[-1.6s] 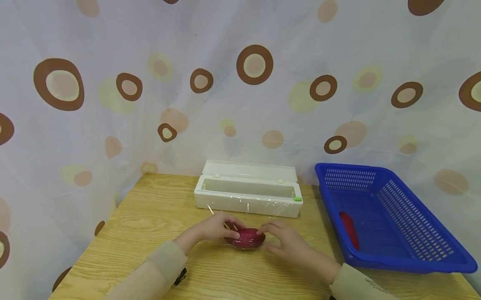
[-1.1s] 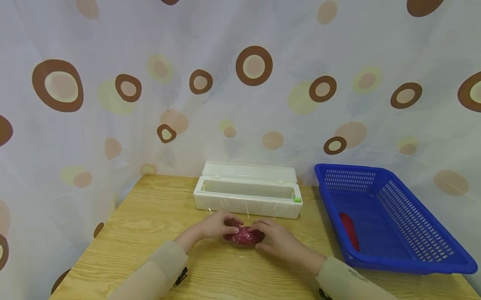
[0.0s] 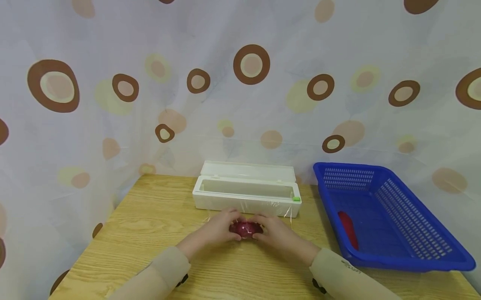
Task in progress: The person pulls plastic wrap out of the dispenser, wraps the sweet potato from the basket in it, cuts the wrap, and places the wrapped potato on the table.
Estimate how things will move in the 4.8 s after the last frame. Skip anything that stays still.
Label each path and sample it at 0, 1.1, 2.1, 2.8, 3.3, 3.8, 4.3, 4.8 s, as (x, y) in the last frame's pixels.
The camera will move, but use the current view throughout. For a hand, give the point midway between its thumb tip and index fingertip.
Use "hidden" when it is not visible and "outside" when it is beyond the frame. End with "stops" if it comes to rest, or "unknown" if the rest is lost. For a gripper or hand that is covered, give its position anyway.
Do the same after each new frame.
purple sweet potato: (245, 228) (245, 220) (245, 215) stops
left hand: (250, 226) (249, 216) stops
right hand: (255, 225) (256, 218) (256, 212) (262, 208) (282, 196) (295, 194) stops

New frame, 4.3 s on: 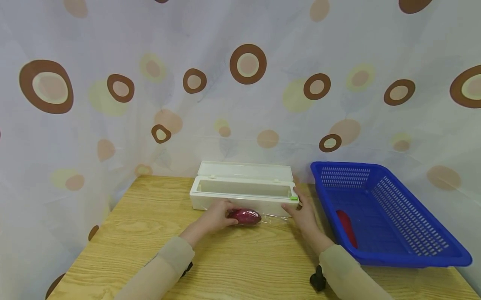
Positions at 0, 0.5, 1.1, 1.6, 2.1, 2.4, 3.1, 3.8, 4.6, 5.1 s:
purple sweet potato: (243, 217) (243, 216) (243, 218) (257, 221) stops
sheet of clear plastic wrap: (247, 214) (247, 214) (247, 215) (261, 219) stops
left hand: (246, 213) (245, 214) (246, 212) (260, 200) (280, 194) (287, 191) (298, 195) (297, 196) (294, 197) (292, 197)

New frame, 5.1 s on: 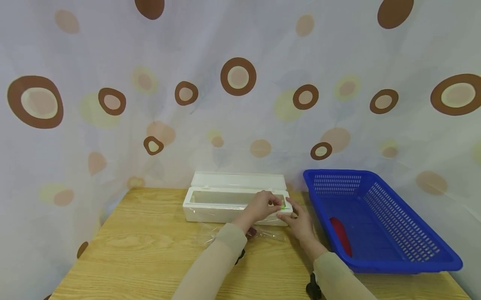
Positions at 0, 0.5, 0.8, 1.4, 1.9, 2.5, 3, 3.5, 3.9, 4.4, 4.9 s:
green slide cutter: (283, 208) (281, 207) (279, 206) (255, 205) (243, 205) (236, 205) (220, 204) (211, 205) (205, 204) (193, 204) (187, 204)
left hand: (285, 205) (283, 205) (280, 205) (260, 204) (249, 203) (242, 203) (227, 202) (218, 202) (213, 203) (201, 202) (195, 202)

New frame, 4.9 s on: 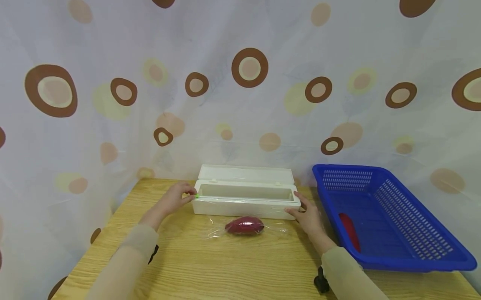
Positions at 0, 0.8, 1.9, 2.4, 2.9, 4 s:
purple sweet potato: (245, 226) (245, 226) (245, 226) (245, 226) (246, 236) (247, 236)
sheet of clear plastic wrap: (245, 223) (245, 223) (245, 221) (245, 223) (246, 226) (246, 235)
left hand: (203, 194) (203, 192) (207, 202) (206, 203) (207, 203) (203, 218)
right hand: (295, 197) (294, 198) (295, 204) (294, 209) (295, 208) (298, 228)

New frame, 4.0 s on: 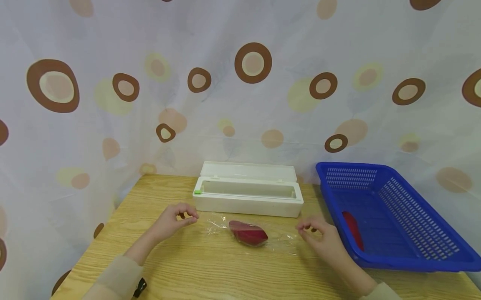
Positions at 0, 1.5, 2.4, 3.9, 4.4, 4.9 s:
left hand: (205, 215) (198, 227) (193, 222) (243, 221) (248, 228) (251, 229)
right hand: (301, 226) (297, 254) (260, 228) (257, 230) (260, 230) (264, 231)

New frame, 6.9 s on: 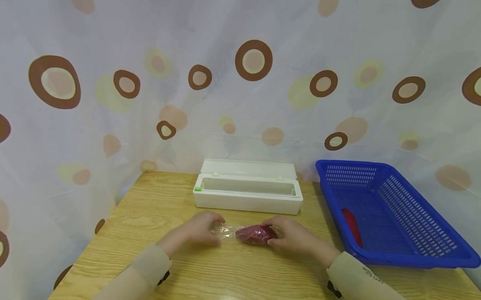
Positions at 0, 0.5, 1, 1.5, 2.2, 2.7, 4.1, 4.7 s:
sheet of clear plastic wrap: (247, 233) (247, 233) (250, 233) (253, 233) (255, 233) (256, 233) (265, 235) (262, 234)
left hand: (229, 228) (224, 228) (232, 223) (246, 220) (254, 221) (258, 226) (254, 230) (254, 230)
right hand: (269, 230) (269, 229) (269, 229) (268, 230) (268, 229) (268, 229) (299, 234) (291, 223)

